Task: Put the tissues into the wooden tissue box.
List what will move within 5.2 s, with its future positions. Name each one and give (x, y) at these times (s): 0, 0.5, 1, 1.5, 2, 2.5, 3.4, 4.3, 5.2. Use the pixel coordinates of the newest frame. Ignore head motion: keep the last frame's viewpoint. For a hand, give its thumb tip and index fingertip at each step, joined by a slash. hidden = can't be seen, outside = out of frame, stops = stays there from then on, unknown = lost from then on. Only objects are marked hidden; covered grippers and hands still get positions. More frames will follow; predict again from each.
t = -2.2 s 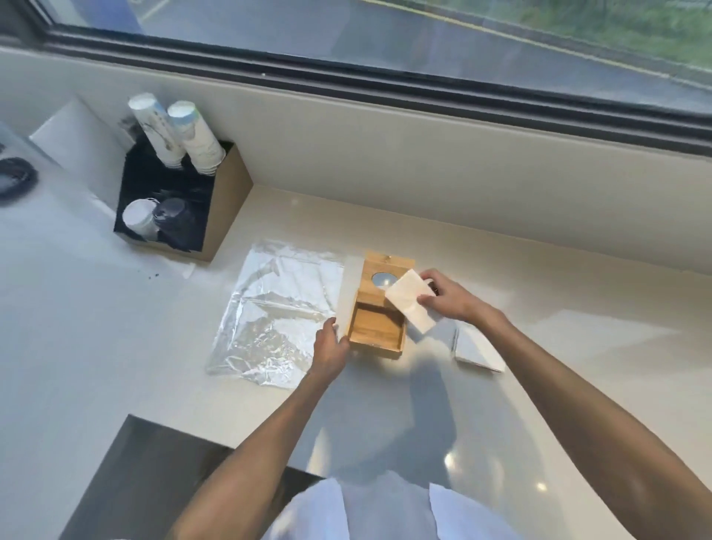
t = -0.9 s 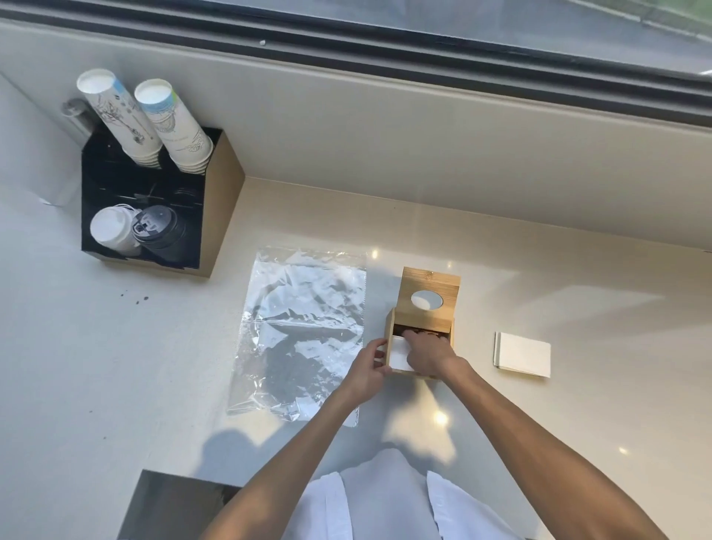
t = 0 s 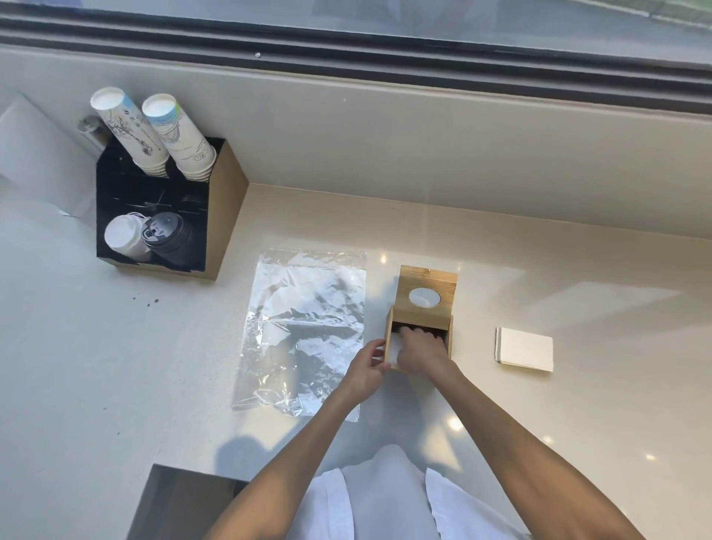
stack of white tissues: (524, 350) (524, 350) (526, 347) (542, 364) (541, 372) (539, 375) (417, 331) (404, 348) (402, 346)
left hand: (385, 365)/(385, 345) (457, 371)/(482, 340) (513, 342)/(494, 322) (523, 378)/(526, 351) (516, 381)/(518, 364) (518, 376)/(517, 367) (380, 355)/(378, 328) (379, 353)/(388, 341) (394, 353)/(389, 338)
right hand: (399, 357)/(400, 340) (497, 352)/(478, 344) (543, 349)/(549, 342) (560, 384)/(561, 358) (556, 384)/(554, 369) (569, 382)/(563, 375) (447, 332)/(422, 308) (423, 349)/(410, 330) (407, 359)/(404, 333)

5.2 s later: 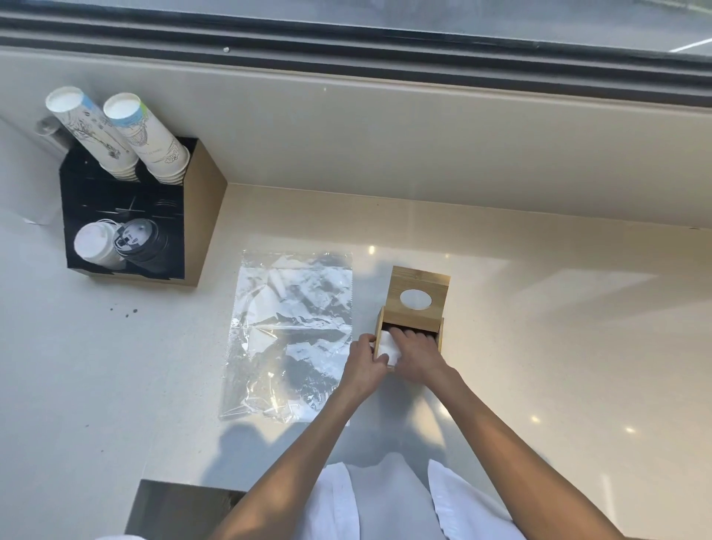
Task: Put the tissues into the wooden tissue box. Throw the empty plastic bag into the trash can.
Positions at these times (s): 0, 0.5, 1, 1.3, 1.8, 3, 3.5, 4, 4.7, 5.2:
stack of white tissues: (390, 347) (390, 348) (413, 354) (412, 353) (409, 353) (423, 282) stops
wooden tissue box: (411, 331) (410, 331) (412, 334) (411, 333) (406, 333) (418, 286) (421, 280) (417, 291) (418, 278) (418, 278)
clear plastic bag: (289, 335) (289, 335) (289, 335) (289, 335) (289, 335) (289, 335) (289, 335) (289, 335) (289, 335) (297, 373)
left hand: (382, 356)/(377, 340) (381, 362)/(376, 342) (394, 350)/(392, 324) (374, 355)/(392, 334) (382, 351)/(383, 346) (399, 301)/(398, 273) (391, 230)/(412, 243) (402, 299)/(400, 270) (239, 314)/(236, 303) (251, 388)/(248, 379)
right hand: (395, 360)/(392, 334) (396, 351)/(394, 336) (439, 355)/(436, 340) (432, 363)/(423, 336) (428, 355)/(426, 349) (435, 309)/(442, 268) (482, 245)/(449, 248) (437, 288)/(450, 270) (362, 310)/(360, 300) (334, 363)/(355, 349)

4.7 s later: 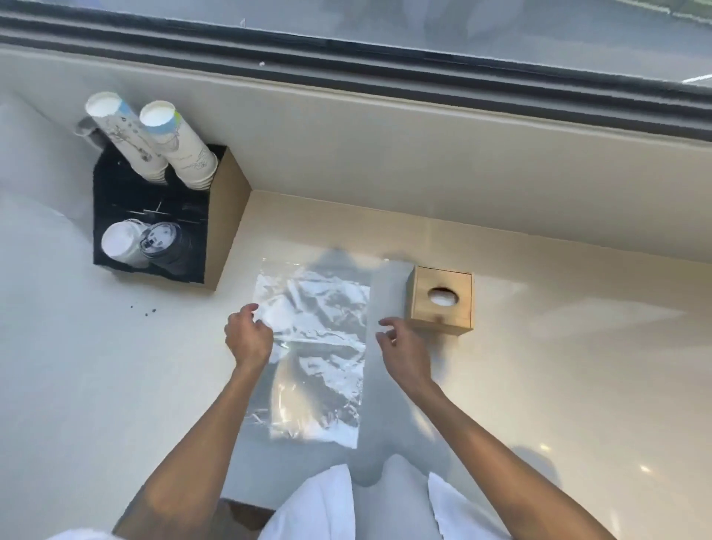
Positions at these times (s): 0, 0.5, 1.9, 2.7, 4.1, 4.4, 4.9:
clear plastic bag: (311, 351) (307, 392) outside outside (242, 513) (242, 498) (249, 482)
left hand: (258, 323)/(255, 312) (263, 400)/(262, 390) outside outside (240, 520)/(224, 504) stops
right hand: (381, 331)/(380, 321) (349, 382)/(370, 370) outside outside (251, 503)/(253, 498) (251, 503)/(252, 494) (255, 493)/(256, 482)

